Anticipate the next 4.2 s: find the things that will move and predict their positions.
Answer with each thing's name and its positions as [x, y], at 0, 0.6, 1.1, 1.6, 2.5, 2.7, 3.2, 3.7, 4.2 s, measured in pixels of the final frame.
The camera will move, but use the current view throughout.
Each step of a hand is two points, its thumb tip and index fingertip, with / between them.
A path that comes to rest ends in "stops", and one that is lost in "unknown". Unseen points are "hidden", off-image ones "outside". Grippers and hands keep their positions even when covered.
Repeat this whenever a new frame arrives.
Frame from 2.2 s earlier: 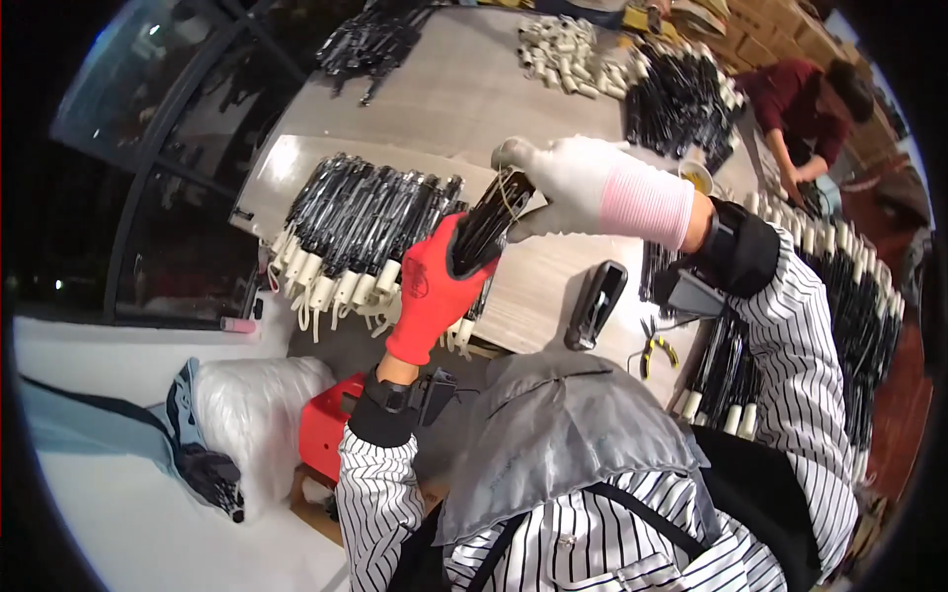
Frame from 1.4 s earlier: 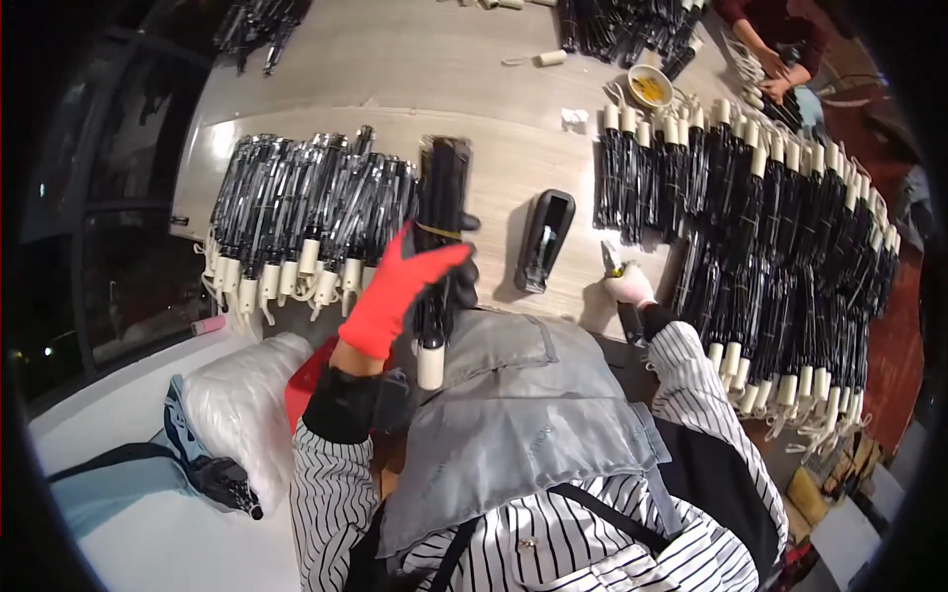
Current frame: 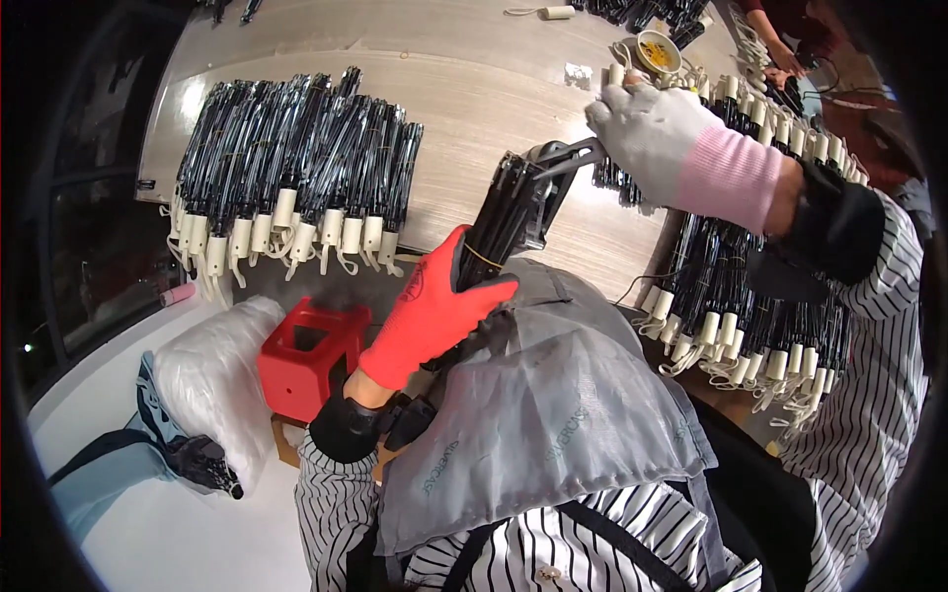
black folding umbrella frame with cream handle: [481, 259] [390, 216] [396, 207] [378, 152] hidden hidden hidden hidden hidden
black folding umbrella frame with cream handle: hidden hidden hidden hidden [686, 141] [632, 119] [517, 130] [430, 174] [421, 167]
yellow and black needle-nose pliers: [604, 145] [536, 234] [500, 270] [635, 205] [595, 229] stops
left hand: [514, 290]/[496, 257] [396, 194]/[413, 178] [422, 190]/[418, 176] [399, 150]/[354, 128] [336, 163]/[301, 135] [535, 146]/[538, 82] [530, 153]/[522, 114] [466, 186]/[440, 149] [474, 191]/[408, 130]
right hand: [620, 152]/[602, 109] [546, 247]/[549, 226] [515, 290]/[518, 261] [617, 215]/[618, 204] [677, 152]/[699, 155] [652, 150]/[669, 132] [516, 51]/[498, 63] [432, 103]/[444, 90] [441, 166]/[432, 155]

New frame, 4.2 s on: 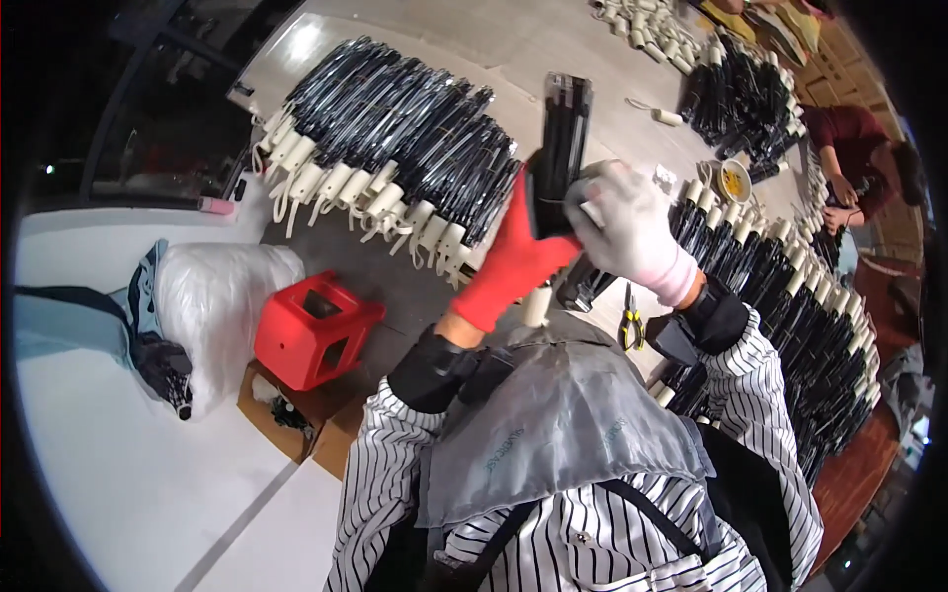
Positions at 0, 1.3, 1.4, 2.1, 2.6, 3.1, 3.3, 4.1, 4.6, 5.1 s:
black folding umbrella frame with cream handle: [554, 200] [377, 83] [322, 126] [209, 136] [173, 103] [145, 186] [291, 38] [117, 52] [258, 152] [375, 80]
left hand: [581, 237]/[548, 166] [399, 51]/[428, 29] [325, 122]/[352, 88] [243, 186]/[223, 147] [287, 149]/[297, 120] unknown
right hand: [575, 206]/[574, 195] [466, 173]/[456, 191] [403, 218]/[402, 231] [271, 221]/[279, 218] [327, 192]/[315, 184] [531, 237]/[497, 248] [423, 122]/[416, 147] [374, 134]/[360, 138] [590, 280]/[550, 283] [515, 150]/[500, 128]

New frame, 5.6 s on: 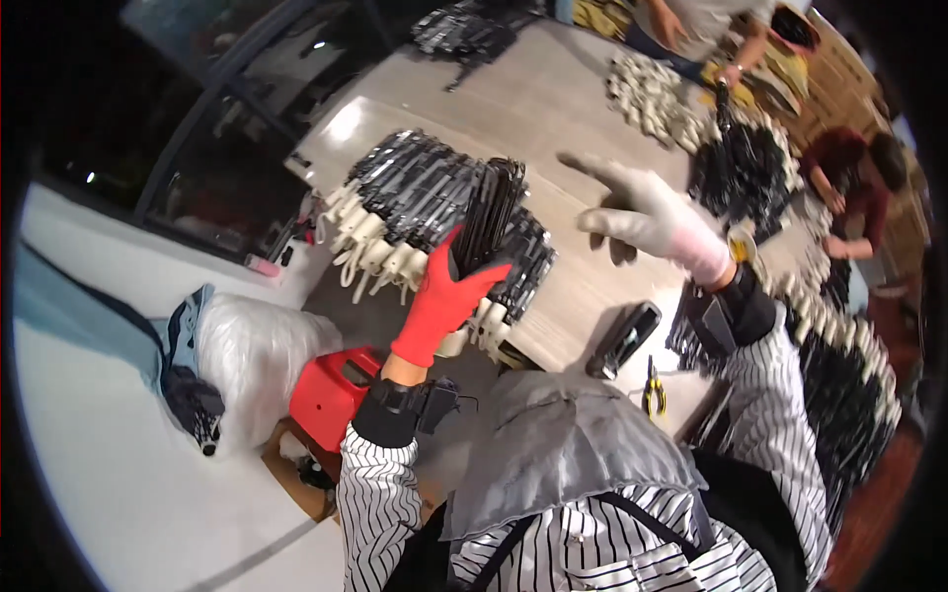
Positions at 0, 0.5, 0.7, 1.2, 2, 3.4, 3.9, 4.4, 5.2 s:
black folding umbrella frame with cream handle: [477, 252] [552, 279] [547, 292] [569, 363] [582, 380] [550, 312] [559, 317] [561, 321] [434, 224]
yellow and black needle-nose pliers: [653, 385] [653, 385] [653, 385] [674, 355] [685, 325] [624, 375] [609, 391] [610, 393] [676, 398]
left hand: [498, 266]/[482, 235] [572, 289]/[572, 273] [573, 282]/[574, 277] [584, 373]/[583, 362] [594, 402]/[593, 383] [565, 304]/[569, 294] [586, 315]/[572, 301] [585, 330]/[577, 309] [457, 239]/[434, 197]
right hand: [583, 211]/[571, 162] [629, 298]/[622, 286] [687, 356]/[708, 343] [670, 376]/[667, 363] [705, 318]/[690, 297] [624, 389]/[625, 364] [614, 406]/[617, 380] [610, 408]/[616, 381] [670, 405]/[681, 403]

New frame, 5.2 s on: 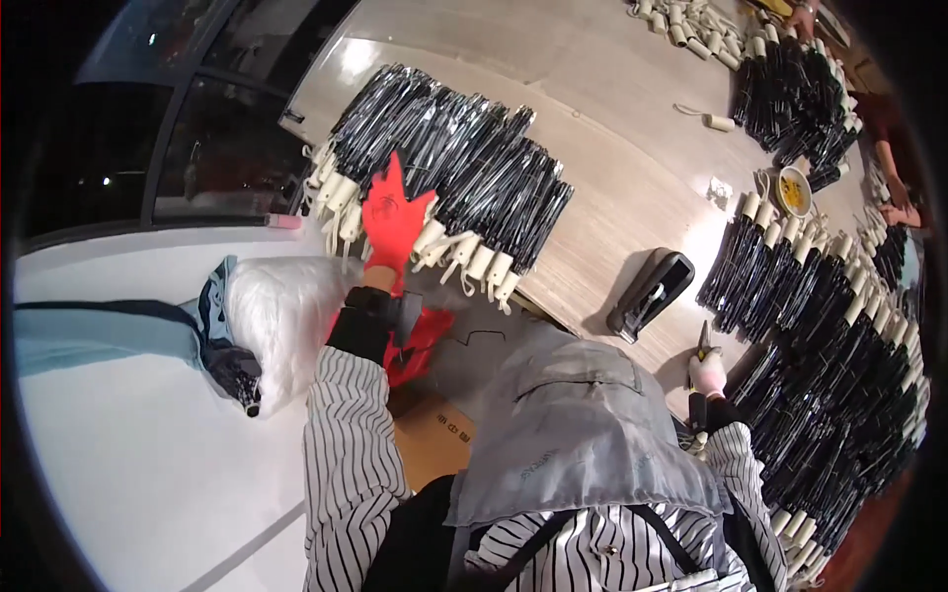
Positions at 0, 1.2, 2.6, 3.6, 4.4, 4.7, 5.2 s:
black folding umbrella frame with cream handle: [727, 249] hidden [728, 236] [571, 273] [569, 273] [599, 292] [580, 275]
yellow and black needle-nose pliers: [704, 351] hidden hidden [715, 360] [715, 360] [718, 372] [747, 374]
black tape dispenser: [650, 293] [650, 293] [650, 293] [647, 293] [683, 349] stops
left hand: [430, 192]/[394, 151] [432, 290]/[449, 275] [492, 311]/[490, 304] [586, 266]/[577, 260] [580, 259]/[575, 263] [615, 287]/[607, 286] [598, 267]/[590, 268]
right hand: [697, 357]/[710, 354] [477, 123]/[475, 123] [706, 271]/[714, 272] [663, 276]/[664, 285] [704, 358]/[724, 359] [698, 370]/[713, 375] [732, 370]/[722, 373]

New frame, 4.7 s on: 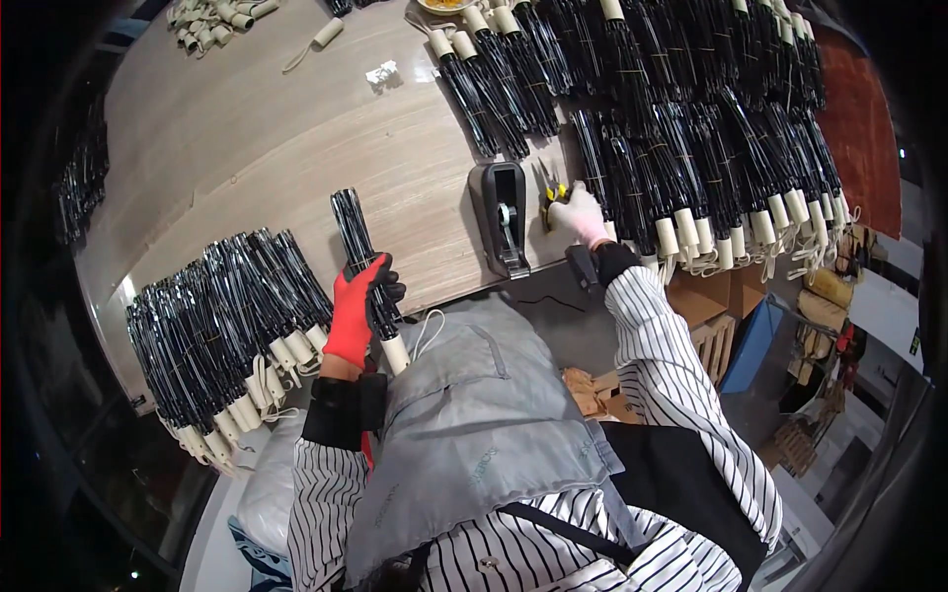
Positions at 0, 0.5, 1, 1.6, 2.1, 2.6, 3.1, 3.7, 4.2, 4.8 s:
black folding umbrella frame with cream handle: [370, 281] [344, 290] [295, 298] [269, 301] [233, 279] [283, 258] [312, 313] [78, 344] [95, 503] hidden
yellow and black needle-nose pliers: [555, 192] [554, 189] [417, 232] [419, 243] [420, 252] stops
left hand: [380, 258]/[378, 262] [349, 264]/[351, 269] [283, 285]/[298, 269] [288, 302]/[264, 265] [256, 267]/[204, 251] [314, 264]/[273, 247] [337, 330]/[342, 290] [60, 343]/[67, 281] [85, 500]/[75, 472] [98, 493]/[97, 481]
right hand: [547, 202]/[567, 188] [556, 185]/[552, 196] [418, 230]/[435, 232] [269, 281]/[251, 266] [266, 198]/[261, 185] [334, 254]/[337, 249] [476, 194]/[446, 239] [143, 364]/[163, 329] [141, 492]/[152, 478] [135, 471]/[134, 461]

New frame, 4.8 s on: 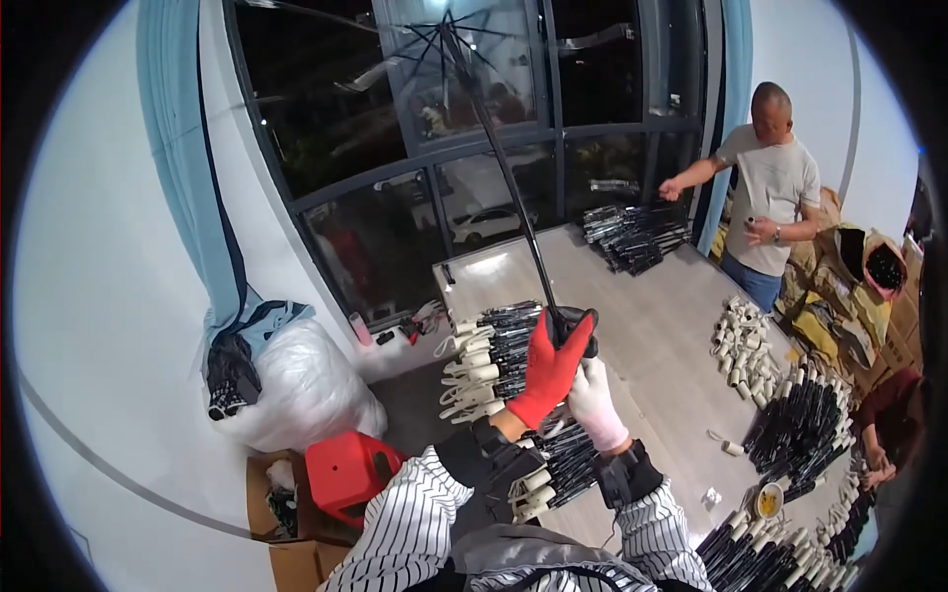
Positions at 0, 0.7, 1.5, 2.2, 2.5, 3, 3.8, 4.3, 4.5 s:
black folding umbrella frame with cream handle: [511, 181] [579, 315] [538, 183] [536, 334] [591, 331] [598, 378] [590, 428] [595, 468] [599, 473]
yellow and black needle-nose pliers: [617, 559] [617, 559] [617, 559] [617, 559] [617, 559] [617, 559] [613, 561] [618, 541] [671, 516]
left hand: [590, 327]/[580, 319] [530, 226]/[557, 229] [593, 270]/[591, 267] [438, 221]/[493, 209] [575, 281]/[593, 285] [616, 385]/[620, 376] [613, 414]/[621, 422] [606, 479]/[610, 484] [609, 491]/[614, 489]
right hand: [567, 359]/[561, 355] [676, 418]/[662, 425] [582, 310]/[568, 312] [643, 484]/[620, 485] [644, 414]/[632, 408] [683, 390]/[683, 370] [615, 549]/[631, 557] [615, 539]/[611, 537] [664, 527]/[667, 508]

